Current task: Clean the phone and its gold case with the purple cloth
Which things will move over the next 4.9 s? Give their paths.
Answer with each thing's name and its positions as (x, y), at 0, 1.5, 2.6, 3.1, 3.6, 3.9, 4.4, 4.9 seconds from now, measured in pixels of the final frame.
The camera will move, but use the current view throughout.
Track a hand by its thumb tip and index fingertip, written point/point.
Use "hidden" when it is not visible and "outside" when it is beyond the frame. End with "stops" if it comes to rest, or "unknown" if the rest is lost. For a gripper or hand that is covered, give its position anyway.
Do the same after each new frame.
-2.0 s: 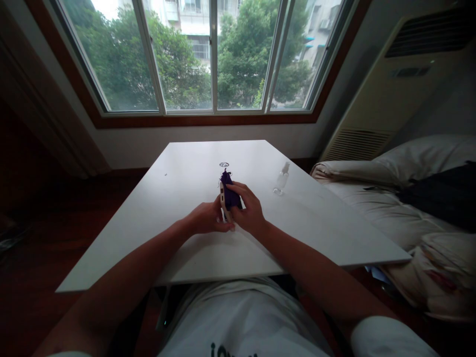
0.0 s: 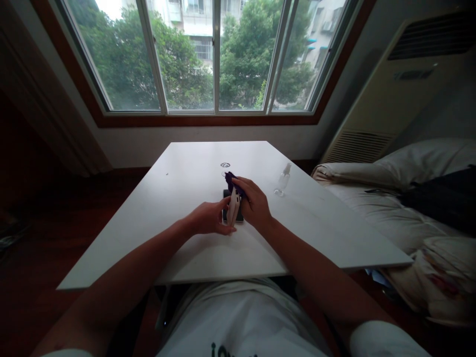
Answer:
gold phone case: (234, 207) (234, 211) (235, 210) (235, 208) (232, 215) (234, 211) (231, 217) (231, 212)
purple cloth: (234, 185) (231, 190) (234, 188) (233, 187) (233, 196) (235, 190) (231, 203) (232, 197)
left hand: (234, 233)/(235, 203) (234, 233)/(235, 203) (233, 234)/(236, 201) (234, 234)/(235, 201) (233, 233)/(231, 208) (233, 235)/(235, 204) (231, 230)/(228, 219) (234, 227)/(229, 207)
right hand: (244, 196)/(232, 181) (241, 199)/(230, 188) (246, 197)/(234, 183) (243, 198)/(232, 184) (240, 211)/(226, 201) (243, 199)/(232, 188) (237, 222)/(223, 209) (239, 206)/(227, 189)

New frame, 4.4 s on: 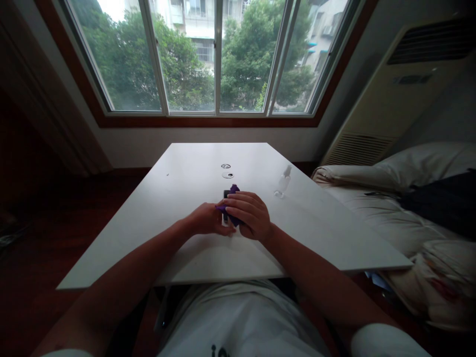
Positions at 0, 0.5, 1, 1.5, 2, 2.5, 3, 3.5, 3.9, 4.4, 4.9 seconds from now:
gold phone case: (232, 218) (232, 213) (223, 196) (225, 200) (226, 202) (226, 201) (221, 196) (217, 195) (224, 205) (216, 197) (222, 206)
purple cloth: (233, 204) (234, 199) (240, 185) (244, 192) (240, 188) (241, 189) (234, 196) (231, 205) (241, 189) (225, 213) (239, 192)
left hand: (232, 231)/(229, 220) (235, 228)/(230, 209) (231, 206)/(223, 199) (234, 212)/(220, 203) (235, 214)/(219, 205) (233, 208)/(218, 204) (218, 190)/(215, 195) (214, 185)/(216, 194) (223, 193)/(223, 200) (213, 185)/(215, 196) (222, 192)/(224, 201)
right hand: (238, 223)/(225, 211) (240, 207)/(229, 190) (249, 186)/(243, 178) (246, 182)/(244, 189) (250, 179)/(243, 178) (240, 183)/(237, 184) (234, 191)/(232, 195) (228, 199)/(229, 204) (244, 181)/(242, 188) (224, 206)/(227, 210) (242, 183)/(239, 190)

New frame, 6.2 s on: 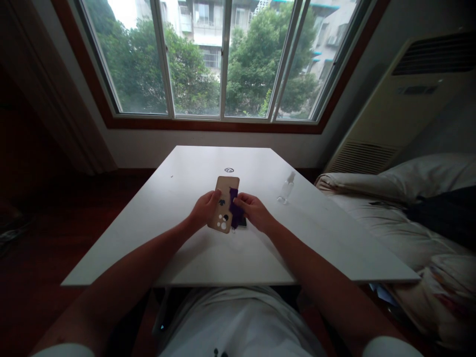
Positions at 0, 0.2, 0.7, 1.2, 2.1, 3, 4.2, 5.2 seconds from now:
gold phone case: (223, 204) (218, 199) (219, 199) (227, 210) (218, 186) (231, 217) (218, 198) (219, 199)
purple cloth: (236, 207) (226, 222) (227, 223) (247, 195) (240, 198) (238, 194) (216, 204) (217, 196)
left hand: (220, 190)/(223, 200) (215, 187)/(217, 198) (216, 186)/(219, 199) (228, 195)/(230, 205) (217, 187)/(219, 194) (227, 201)/(240, 212) (206, 183)/(225, 190) (205, 183)/(228, 188)
right hand: (234, 200)/(236, 204) (224, 217)/(228, 219) (226, 218)/(229, 220) (248, 185)/(246, 191) (242, 190)/(239, 193) (245, 188)/(243, 188) (213, 234)/(204, 216) (214, 228)/(210, 203)

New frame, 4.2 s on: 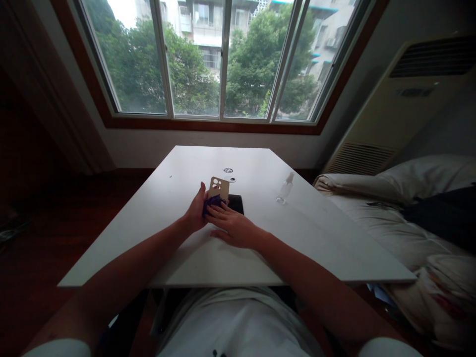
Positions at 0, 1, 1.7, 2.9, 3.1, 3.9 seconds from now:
gold phone case: (216, 198) (218, 200) (217, 198) (220, 209) stops
purple cloth: (214, 204) (215, 197) (212, 201) (222, 190) (220, 200) (221, 200)
left hand: (204, 183)/(223, 191) (203, 183)/(226, 188) (200, 184)/(227, 192) (209, 187)/(234, 194) stops
right hand: (211, 234)/(203, 216) (213, 229)/(209, 203) (210, 243)/(204, 209) (219, 216)/(216, 196) (219, 220)/(213, 205) (218, 221)/(212, 207)

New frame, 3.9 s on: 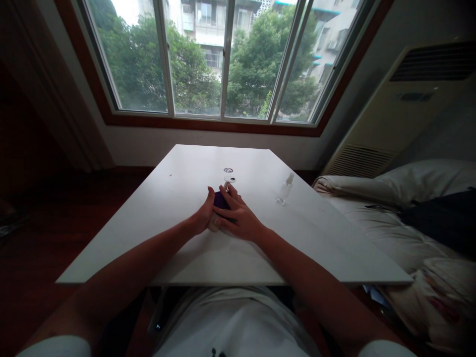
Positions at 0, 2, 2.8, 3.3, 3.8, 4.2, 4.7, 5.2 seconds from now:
gold phone case: (222, 207) hidden (226, 205) (232, 212) (225, 225) (222, 218) (218, 207) (209, 197)
purple cloth: (221, 199) (226, 190) (245, 186) (256, 185) (240, 199) (241, 199) (239, 205) (225, 222)
right hand: (218, 219)/(212, 205) (236, 205)/(221, 198) (252, 188)/(255, 178) (254, 184)/(254, 180) (236, 197)/(232, 190) (238, 194)/(233, 191) (235, 197)/(237, 194) (219, 220)/(218, 216)

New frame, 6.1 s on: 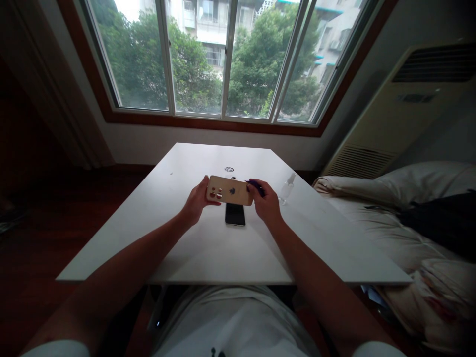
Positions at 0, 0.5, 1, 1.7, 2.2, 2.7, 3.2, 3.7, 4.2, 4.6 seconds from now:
gold phone case: (229, 191) (225, 215) (227, 210) (226, 207) (228, 208) (227, 207) (225, 205) stops
purple cloth: (255, 187) (243, 195) (253, 188) (232, 203) (233, 207) (234, 205) (233, 203) (238, 199) (228, 206) (226, 209)
left hand: (208, 177)/(220, 184) (229, 212)/(232, 214) (233, 210)/(234, 204) (228, 222)/(236, 204) (228, 225)/(236, 206) (229, 224)/(237, 206) (225, 208)/(231, 196) (215, 185)/(234, 194) (219, 190)/(231, 198) (220, 191)/(230, 199)
right hand: (251, 187)/(250, 181) (243, 195)/(236, 191) (248, 187)/(253, 184) (231, 206)/(225, 200) (230, 211)/(225, 204) (231, 210)/(225, 203) (230, 210)/(223, 197) (234, 201)/(233, 194) (226, 210)/(223, 204) (223, 215)/(221, 206)

